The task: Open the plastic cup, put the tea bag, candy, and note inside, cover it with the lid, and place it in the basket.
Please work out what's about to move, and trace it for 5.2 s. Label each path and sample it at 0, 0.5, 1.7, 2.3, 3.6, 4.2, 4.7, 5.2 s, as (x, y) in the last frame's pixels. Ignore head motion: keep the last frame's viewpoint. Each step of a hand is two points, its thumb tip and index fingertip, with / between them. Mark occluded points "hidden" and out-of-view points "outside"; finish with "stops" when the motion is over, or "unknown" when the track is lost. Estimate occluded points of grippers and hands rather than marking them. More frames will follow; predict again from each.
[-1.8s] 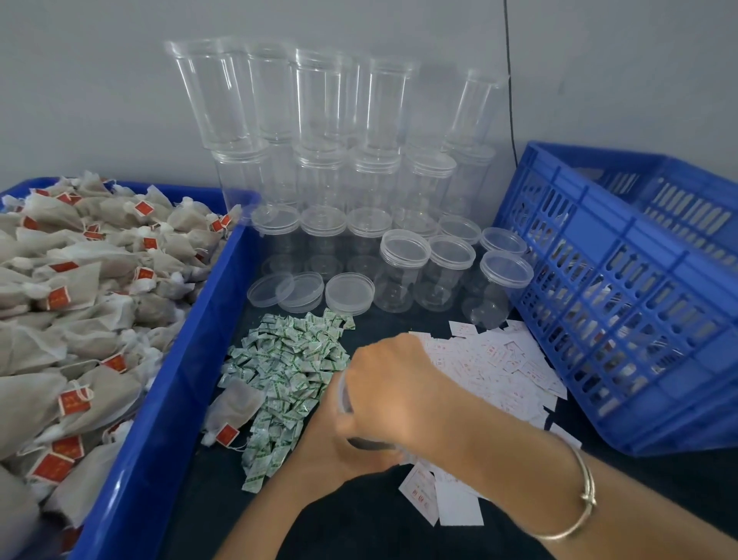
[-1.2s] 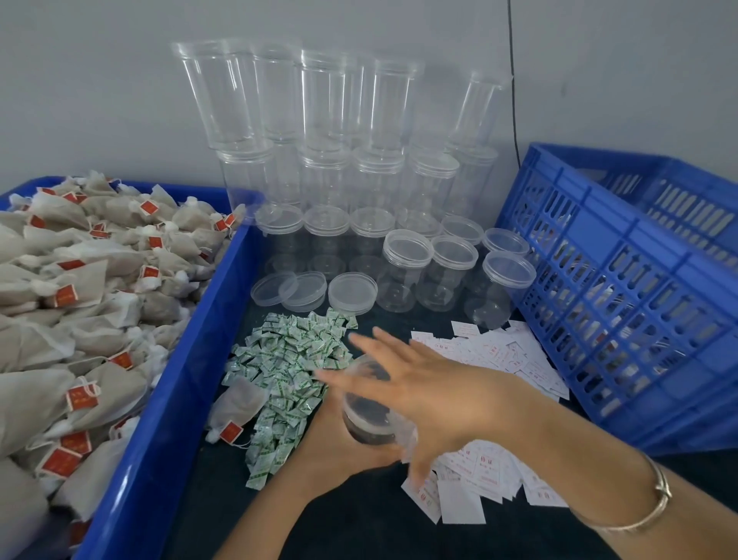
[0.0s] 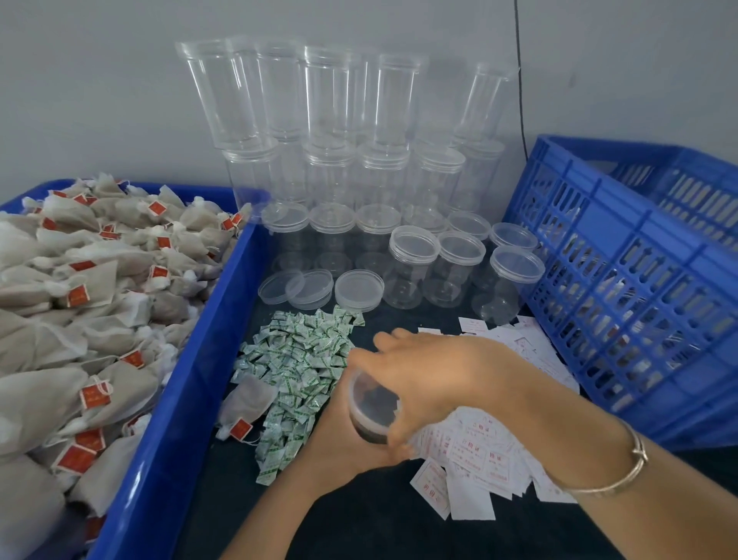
clear plastic cup: (376, 420) (380, 420) (383, 428) (391, 436) (376, 418) (375, 418) (359, 421) (354, 405)
translucent round lid: (381, 397) (383, 395) (383, 400) (391, 414) (353, 275) stops
left hand: (409, 448)/(385, 368) (413, 459)/(389, 383) (413, 453)/(392, 375) (420, 463)/(393, 383) (404, 466)/(376, 372) (404, 496)/(344, 355) (279, 293)/(286, 266) (186, 318)/(190, 326)
right hand: (392, 445)/(355, 375) (332, 401)/(380, 359) (341, 416)/(388, 369) (422, 409)/(345, 419) (336, 288)/(364, 261) (402, 371)/(381, 378) (326, 475)/(365, 372) (312, 444)/(363, 365)

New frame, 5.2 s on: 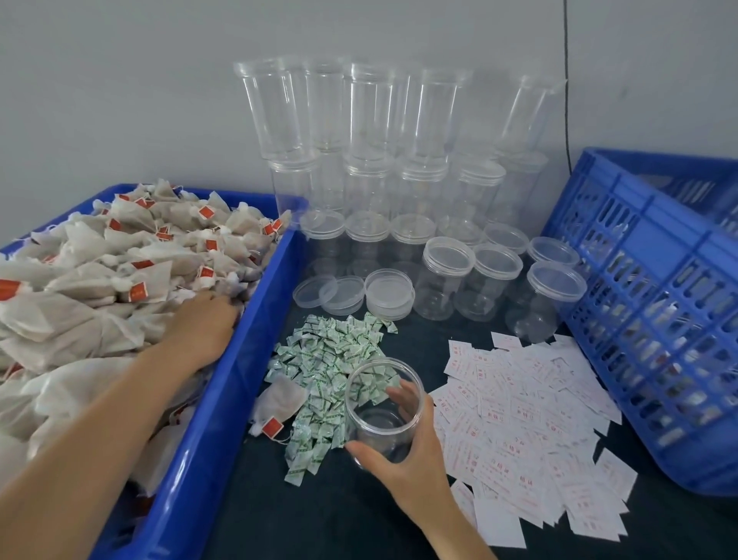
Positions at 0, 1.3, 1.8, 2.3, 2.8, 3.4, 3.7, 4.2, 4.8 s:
white tea bag with red tag: hidden hidden (231, 284) (376, 366) (379, 424) (379, 424) (380, 424) hidden hidden
white tea bag with red tag: hidden hidden hidden hidden hidden (202, 289) (349, 323) (379, 414) (379, 415)
left hand: (228, 316)/(231, 325) (230, 312)/(242, 307) (221, 291)/(214, 286) (369, 333)/(365, 325) (189, 338)/(188, 331) (190, 310)/(184, 297) (355, 322)/(336, 314) (181, 336)/(171, 296) (175, 316)/(157, 308)

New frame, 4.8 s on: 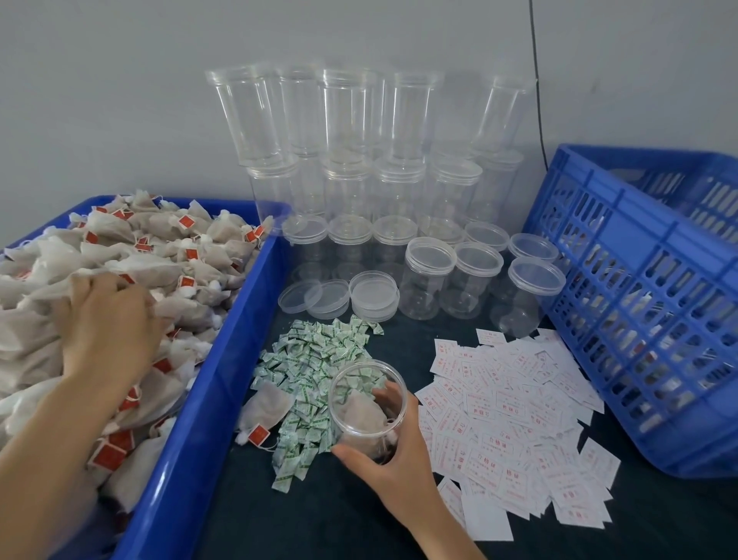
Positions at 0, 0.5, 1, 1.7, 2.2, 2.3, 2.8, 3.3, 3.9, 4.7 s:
white tea bag with red tag: (129, 303) (358, 368) (364, 414) (363, 414) hidden hidden hidden hidden hidden hidden
white tea bag with red tag: hidden hidden hidden (309, 340) (374, 404) (367, 410) (363, 409) (364, 409) (369, 409) (371, 409)
white paper note with red print: hidden hidden hidden hidden hidden hidden hidden hidden (444, 351) (424, 363)
left hand: (156, 328)/(136, 321) (358, 379)/(360, 344) (191, 349)/(200, 354) (316, 322)/(307, 311) (417, 463)/(383, 350) (408, 450)/(365, 347) (393, 438)/(347, 353) (392, 437)/(348, 351) (398, 437)/(355, 356) (399, 436)/(358, 354)
right hand: (328, 451)/(378, 377) (328, 449)/(376, 375) (329, 453)/(378, 379) (328, 453)/(377, 379) (381, 411)/(366, 384) (405, 382)/(366, 396) (369, 379)/(374, 391) (389, 382)/(384, 381) (414, 381)/(423, 342) (439, 359)/(436, 362)

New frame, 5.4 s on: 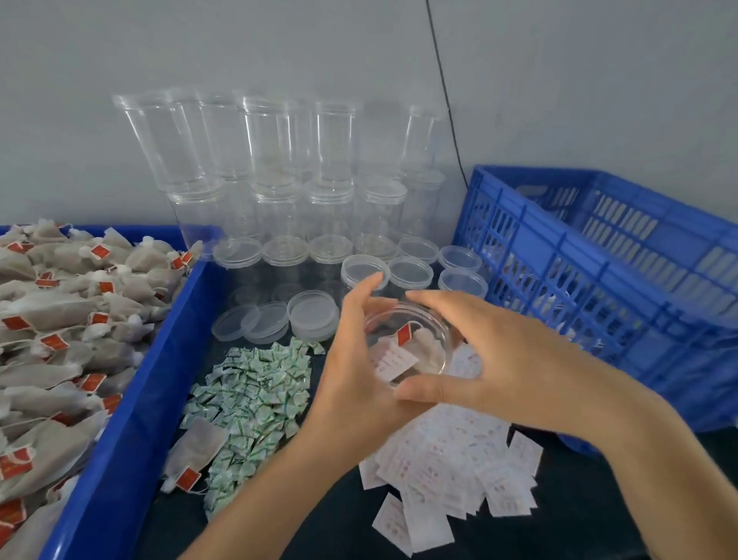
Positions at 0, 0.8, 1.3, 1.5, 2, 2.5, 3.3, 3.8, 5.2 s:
clear plastic cup: (407, 349) (721, 178) (708, 250) (693, 299) hidden hidden hidden hidden hidden
white tea bag with red tag: (413, 348) (715, 175) (703, 269) (687, 308) hidden hidden hidden hidden hidden
clear plastic cup: (460, 296) (460, 296) (460, 296) (460, 296) (460, 296) (460, 296) (462, 295) (354, 379) (324, 420)
translucent round lid: (462, 282) (462, 282) (462, 282) (462, 282) (462, 282) (462, 282) (459, 268) (361, 345) (342, 401)
left hand: (448, 396)/(392, 279) outside/(656, 97) outside/(676, 170) (654, 270)/(637, 284) (645, 261)/(623, 285) (555, 242)/(547, 211) (441, 298)/(430, 266) (394, 413)/(363, 352) (351, 465)/(331, 384)
right hand: (401, 398)/(386, 298) (733, 186)/(649, 147) (708, 235)/(685, 211) (672, 318)/(689, 298) (651, 348)/(649, 343) (587, 222)/(587, 197) (438, 285)/(468, 247) (332, 361)/(368, 332) (301, 403)/(321, 341)

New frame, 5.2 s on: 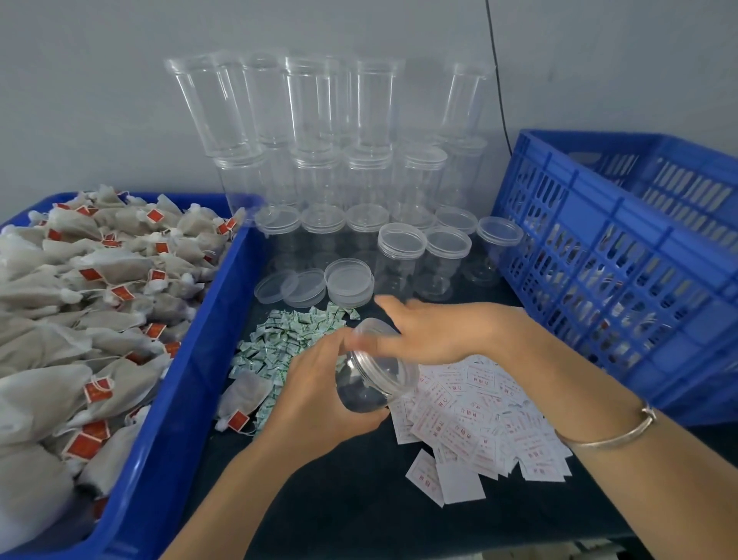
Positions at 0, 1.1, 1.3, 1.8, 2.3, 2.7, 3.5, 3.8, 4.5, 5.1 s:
clear plastic cup: (366, 374) (357, 370) (359, 369) (352, 368) (320, 363) (302, 365) (309, 368) (294, 358) (340, 372) (340, 398)
translucent round lid: (384, 356) (377, 353) (377, 352) (390, 347) (382, 310) (337, 271) stops
left hand: (391, 415)/(373, 339) (374, 405)/(349, 326) (376, 404)/(348, 325) (370, 407)/(343, 330) (349, 399)/(319, 334) (332, 402)/(293, 329) (339, 404)/(298, 334) (334, 370)/(286, 315) (153, 349)/(158, 344) (137, 337)/(119, 323)
right hand: (346, 354)/(362, 302) (354, 380)/(362, 331) (384, 421)/(345, 302) (365, 401)/(348, 303) (354, 304)/(389, 304) (297, 268)/(337, 260) (307, 274)/(340, 246) (332, 317)/(330, 305) (317, 414)/(341, 350) (321, 444)/(340, 378)

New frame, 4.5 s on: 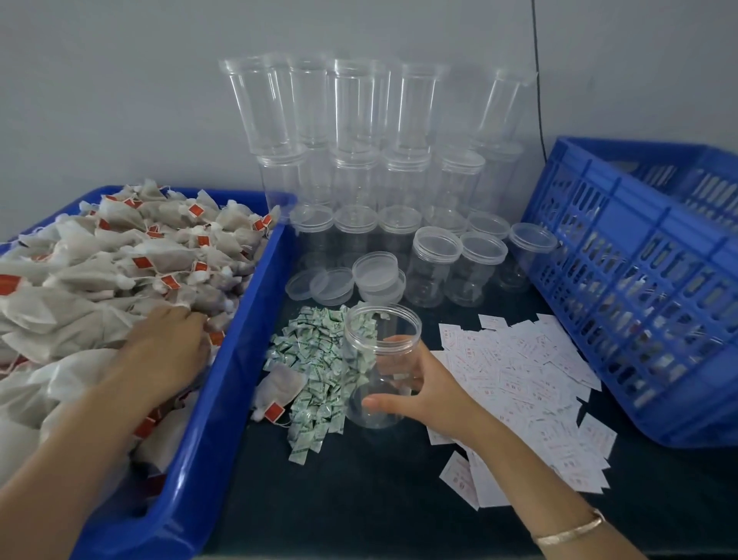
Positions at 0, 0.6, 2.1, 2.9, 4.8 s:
clear plastic cup: (381, 367) (379, 394) (385, 382) (388, 389) (387, 394)
white tea bag with red tag: hidden (181, 300) (381, 399) (390, 412) hidden
white tea bag with red tag: hidden hidden (181, 309) (393, 397) (387, 420)
left hand: (198, 336)/(202, 333) (183, 324)/(166, 310) (184, 337)/(167, 339) (296, 290)/(298, 288) (177, 373)/(165, 381)
right hand: (361, 407)/(379, 346) (363, 437)/(378, 374) (361, 433)/(385, 353) (366, 442)/(392, 358) (361, 443)/(389, 368)

